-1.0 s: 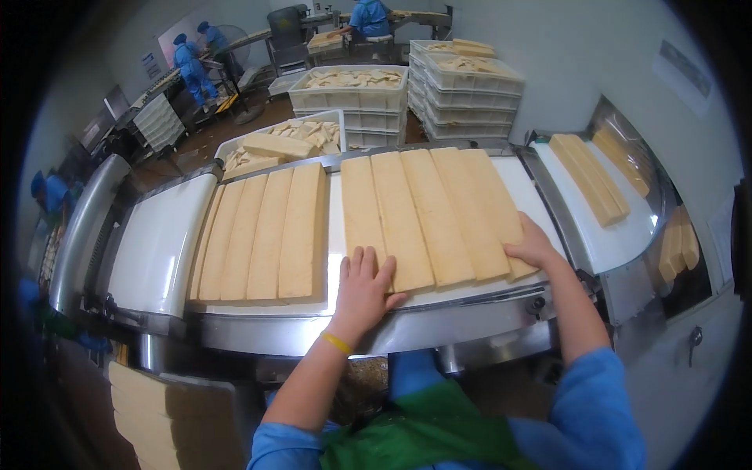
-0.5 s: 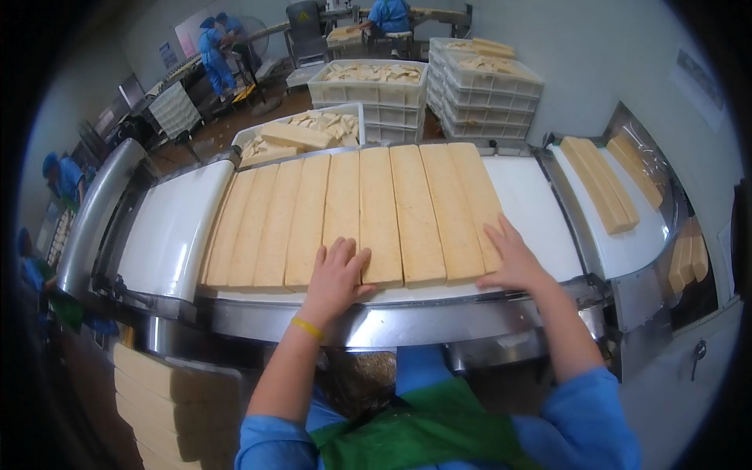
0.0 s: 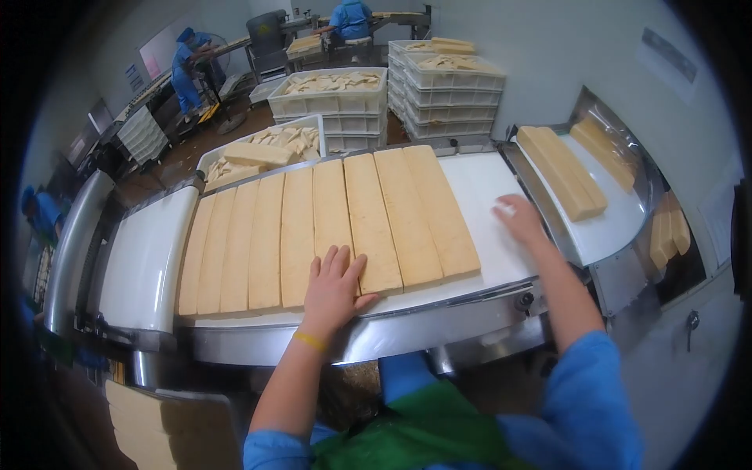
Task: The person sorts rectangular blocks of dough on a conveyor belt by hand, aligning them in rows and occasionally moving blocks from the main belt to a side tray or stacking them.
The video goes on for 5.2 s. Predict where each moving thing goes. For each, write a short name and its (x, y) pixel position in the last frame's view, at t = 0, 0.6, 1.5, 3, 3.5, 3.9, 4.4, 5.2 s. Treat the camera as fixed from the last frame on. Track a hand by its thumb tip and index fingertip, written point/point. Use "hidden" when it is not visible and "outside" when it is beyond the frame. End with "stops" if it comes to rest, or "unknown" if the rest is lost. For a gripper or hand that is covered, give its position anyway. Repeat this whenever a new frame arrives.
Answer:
bunch of five long dough blocks: (371, 221) (365, 224) (348, 226) (267, 259) stops
long pale dough block: (555, 174) (536, 181) (436, 203) stops
long pale dough block: (573, 168) (573, 168) (546, 172) (452, 207) stops
left hand: (374, 296)/(361, 256) (369, 298)/(351, 258) (382, 294)/(370, 254) (317, 394)/(313, 383) (286, 408)/(280, 400) (266, 414)/(259, 406) (157, 419)/(149, 411) (150, 422)/(142, 415)
right hand: (494, 215)/(500, 200) (555, 212)/(563, 213) (531, 210)/(542, 199) (357, 324)/(362, 323) (317, 358)/(325, 358) (306, 378)/(311, 378) (361, 340)/(356, 336) (365, 340)/(359, 334)

